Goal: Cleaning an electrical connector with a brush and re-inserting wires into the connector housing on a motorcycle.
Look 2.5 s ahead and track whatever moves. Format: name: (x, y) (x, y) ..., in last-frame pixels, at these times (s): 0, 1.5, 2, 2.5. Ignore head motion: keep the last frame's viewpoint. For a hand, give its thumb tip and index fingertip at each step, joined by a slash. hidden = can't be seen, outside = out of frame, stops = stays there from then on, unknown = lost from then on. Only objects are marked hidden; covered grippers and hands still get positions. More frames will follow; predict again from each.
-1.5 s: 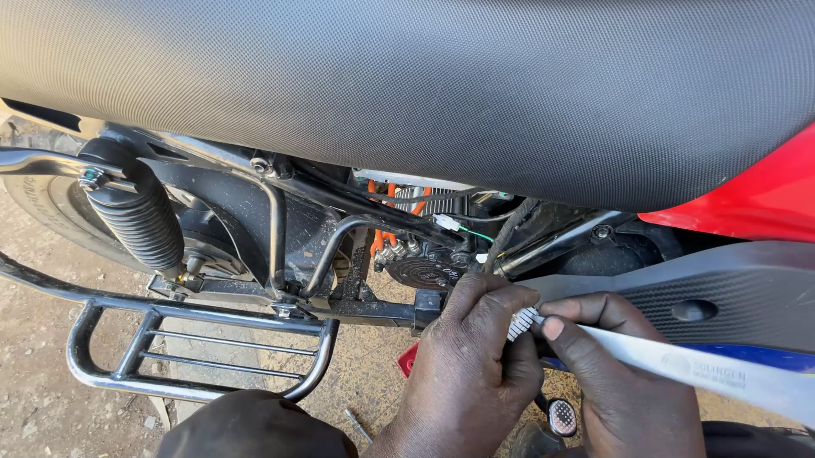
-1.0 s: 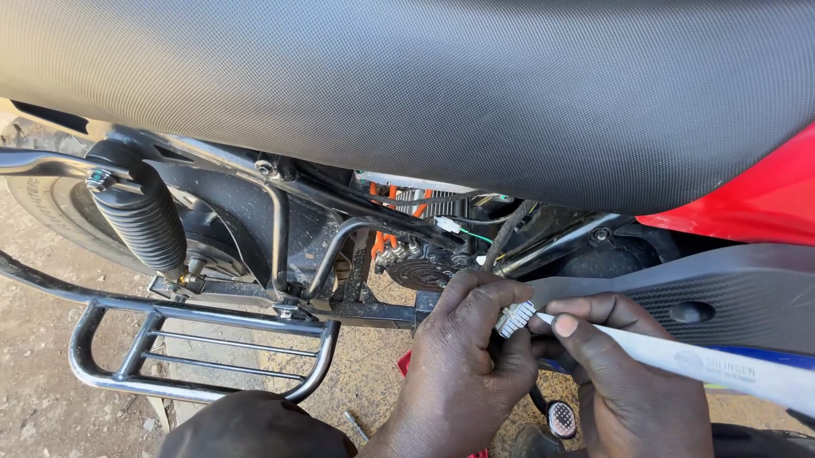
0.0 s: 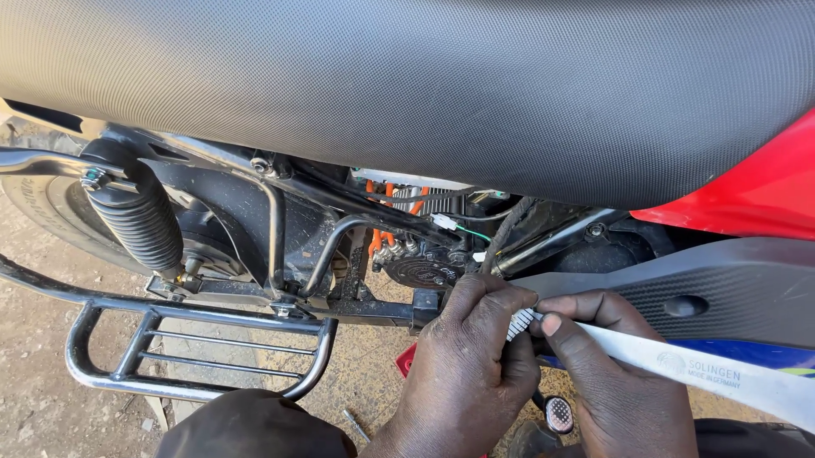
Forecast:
white multi-pin electrical connector: (520, 323) (469, 258) (484, 262) (486, 264)
long steel knife: (713, 373) outside hidden hidden
left hand: (515, 334)/(533, 293) (470, 284)/(473, 243) (474, 279)/(501, 241) (474, 286)/(500, 248)
right hand: (546, 319)/(550, 310) outside unknown

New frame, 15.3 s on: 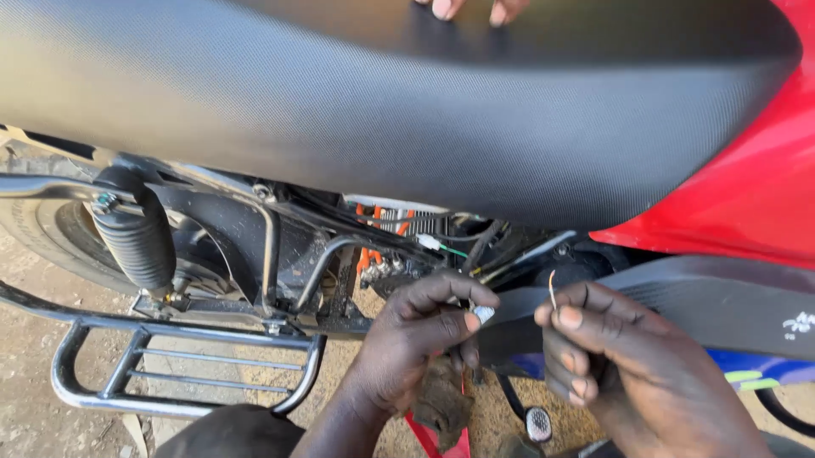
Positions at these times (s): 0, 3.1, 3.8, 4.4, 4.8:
white multi-pin electrical connector: (483, 314) hidden (453, 326) (466, 332) (453, 339)
short thin piece of wire: (553, 294) hidden (503, 322) (506, 337) hidden
left hand: (481, 319)/(490, 305) (472, 307)/(483, 298) (486, 340)/(486, 325) (498, 352)/(499, 339) (503, 370)/(483, 360)

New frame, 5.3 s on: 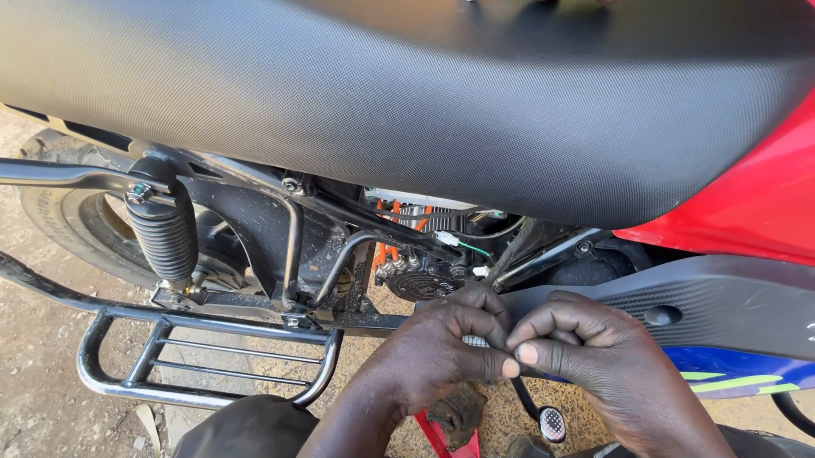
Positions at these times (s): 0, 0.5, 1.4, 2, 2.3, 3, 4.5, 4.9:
white multi-pin electrical connector: (475, 341) (481, 338) (463, 309) (461, 304) (459, 302) (473, 311) (462, 305) (471, 302)
short thin piece of wire: hidden hidden (508, 322) (508, 318) (508, 315) hidden hidden (522, 297)
left hand: (520, 370)/(517, 358) (526, 383)/(506, 360) (509, 317)/(503, 313) (507, 309)/(503, 307) (507, 305)/(500, 307) (521, 326)/(510, 306) (507, 293)/(503, 305) (503, 294)/(510, 307)
right hand: (518, 349)/(515, 347) (516, 345)/(512, 343) (518, 333)/(506, 301) (521, 350)/(491, 322) (510, 331)/(490, 316) (516, 322)/(504, 315) (523, 307)/(517, 292) (535, 299)/(527, 288)

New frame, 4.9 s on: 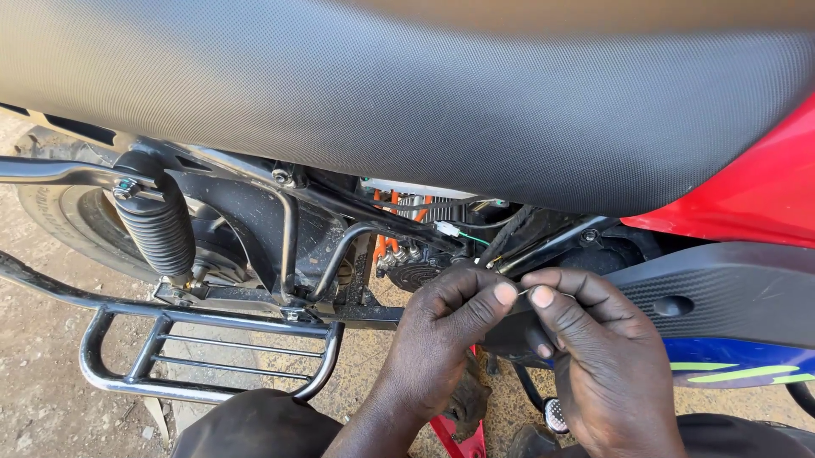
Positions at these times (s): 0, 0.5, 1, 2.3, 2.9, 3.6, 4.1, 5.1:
white multi-pin electrical connector: (472, 296) (483, 292) (495, 287) (497, 293) stops
short thin piece of wire: (526, 291) (559, 280) (541, 287) (526, 295) (535, 290) (531, 293) stops
left hand: (505, 288)/(513, 301) (502, 288)/(502, 304) (506, 298)/(518, 273) (507, 305)/(515, 276) (509, 306)/(517, 277) stops
right hand: (539, 292)/(531, 281) (571, 286)/(564, 270) (552, 289)/(558, 272) (536, 300)/(528, 283) (546, 294)/(547, 278) (537, 299)/(533, 282) (539, 296)/(539, 281) (537, 300)/(529, 286)

